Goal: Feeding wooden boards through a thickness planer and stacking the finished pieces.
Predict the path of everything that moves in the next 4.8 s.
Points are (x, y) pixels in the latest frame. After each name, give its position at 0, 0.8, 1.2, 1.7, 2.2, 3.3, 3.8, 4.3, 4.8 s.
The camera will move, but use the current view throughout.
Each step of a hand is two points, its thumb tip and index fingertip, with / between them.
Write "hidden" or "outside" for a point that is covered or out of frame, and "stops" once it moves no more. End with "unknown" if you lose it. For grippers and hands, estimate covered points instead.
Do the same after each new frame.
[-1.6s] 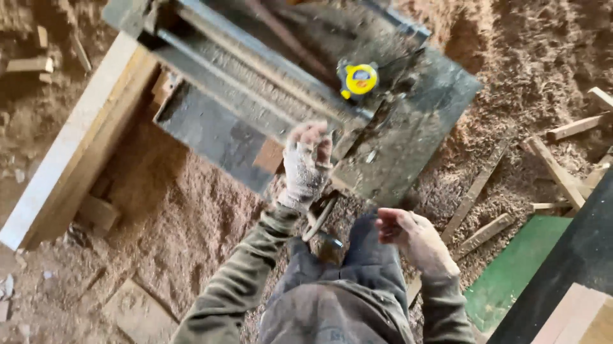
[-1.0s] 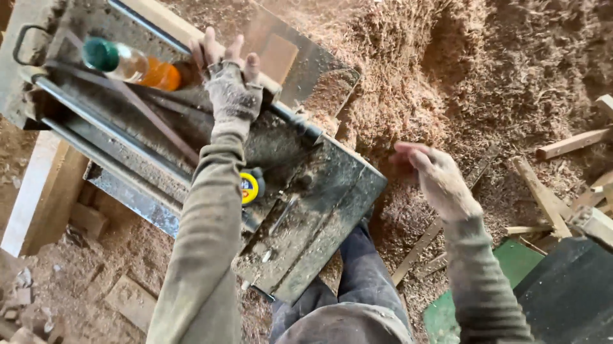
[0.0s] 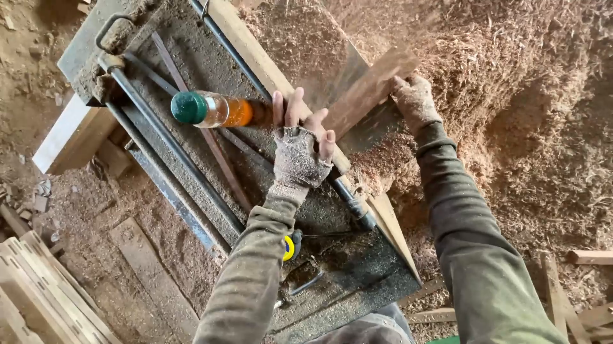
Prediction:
reddish-brown wooden board: (364, 92) (386, 78) (391, 76) (400, 71) (579, 143) outside outside outside outside
left hand: (331, 130)/(325, 109) (328, 133)/(322, 113) (328, 131)/(322, 113) (330, 132)/(322, 114) (328, 123)/(308, 102) outside outside outside outside
right hand: (385, 79)/(387, 81) (429, 43)/(432, 43) (387, 76)/(396, 79) (414, 59)/(423, 59) outside outside outside outside outside

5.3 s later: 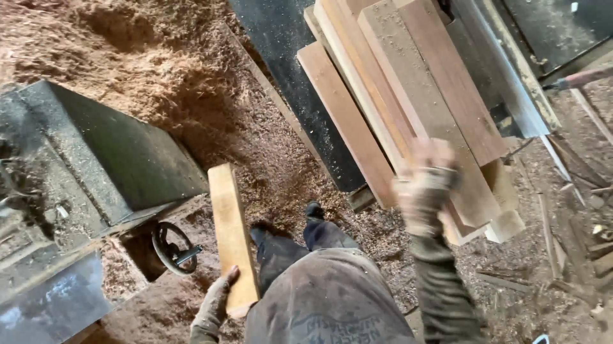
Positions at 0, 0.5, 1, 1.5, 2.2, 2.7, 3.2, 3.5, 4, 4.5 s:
yellowish-brown wooden board: (233, 239) (211, 278) (193, 305) outside outside outside outside outside (77, 328) (66, 316)
salmon-brown wooden board: (243, 311) (224, 312) outside hidden hidden (103, 198) stops
thick tan wooden board: (429, 115) (411, 103) (354, 117) (356, 124) stops
left hand: (237, 269)/(252, 271) (218, 275)/(226, 279) (219, 310)/(233, 312) outside/(198, 339) (98, 250)/(21, 246) outside outside outside outside outside
right hand: (406, 157)/(423, 143) (415, 195)/(456, 179) (372, 191)/(383, 171) (292, 229)/(286, 207) (239, 276)/(237, 259) outside outside outside outside outside

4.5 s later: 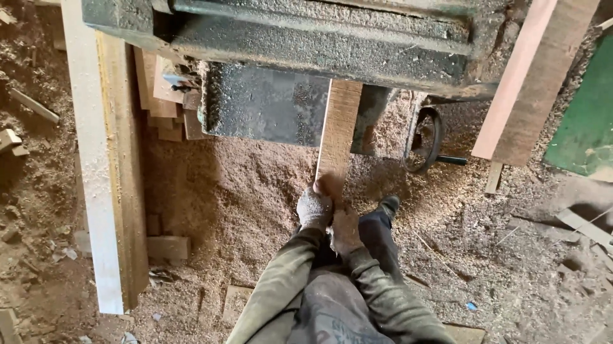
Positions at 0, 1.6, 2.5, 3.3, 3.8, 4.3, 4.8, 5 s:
yellowish-brown wooden board: (339, 129) (328, 92) (328, 92) (328, 92) (328, 92) (328, 92) outside outside
left hand: (324, 187)/(324, 196) (330, 238)/(326, 235) outside/(595, 281) outside outside outside outside outside
right hand: (329, 206)/(334, 200) (438, 258)/(430, 261) (515, 227)/(512, 232) (599, 68)/(597, 74) outside outside outside outside

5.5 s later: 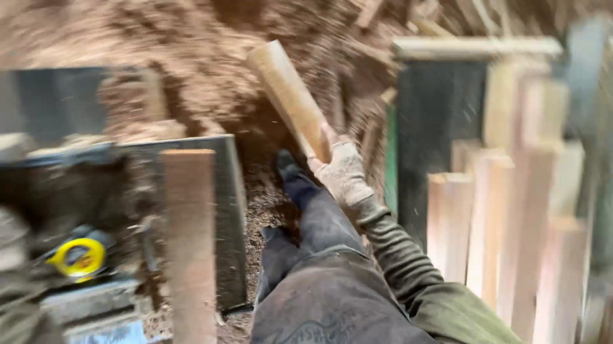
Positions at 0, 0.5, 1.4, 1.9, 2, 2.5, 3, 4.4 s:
yellowish-brown wooden board: (290, 103) (426, 221) (446, 224) stops
salmon-brown wooden board: (190, 248) (190, 248) (215, 267) outside outside outside (128, 316) (133, 313)
left hand: (69, 153)/(49, 132) (137, 265)/(105, 248) outside outside outside outside outside outside
right hand: (308, 158)/(324, 124) (430, 267)/(465, 258) (383, 319)/(390, 282) outside outside outside outside outside

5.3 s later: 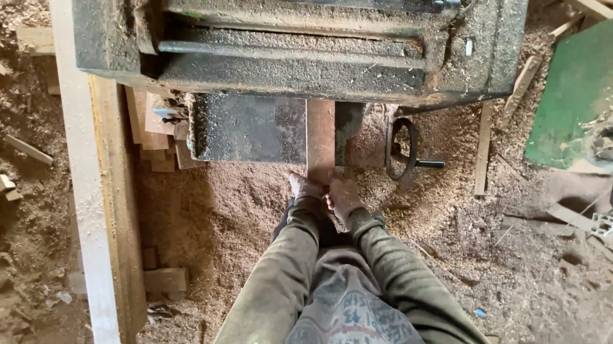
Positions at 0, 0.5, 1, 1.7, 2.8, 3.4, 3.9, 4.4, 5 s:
salmon-brown wooden board: (321, 139) (318, 117) (318, 117) (318, 117) (318, 117) (318, 117) outside outside outside
left hand: (320, 180)/(317, 187) (287, 199)/(294, 202) (501, 227)/(548, 243) (550, 94)/(554, 107) outside outside outside outside outside
right hand: (328, 185)/(330, 197) (351, 177)/(349, 191) (482, 228)/(497, 218) (511, 215)/(507, 223) (509, 2)/(511, 13) outside outside outside outside

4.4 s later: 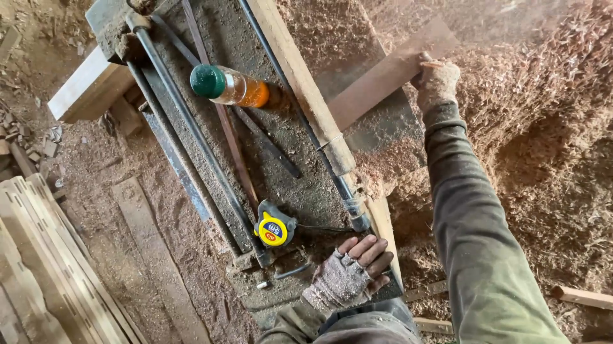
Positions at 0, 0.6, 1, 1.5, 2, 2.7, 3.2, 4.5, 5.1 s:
salmon-brown wooden board: (391, 75) (412, 70) outside outside outside outside outside hidden hidden
left hand: (388, 278)/(392, 253) (388, 278)/(391, 252) (387, 279)/(390, 257) outside outside outside outside (118, 274)/(121, 274) (97, 149)/(92, 130)
right hand: (418, 52)/(421, 55) (432, 52)/(431, 54) outside outside outside outside outside (152, 281)/(169, 270) (135, 183)/(153, 178)

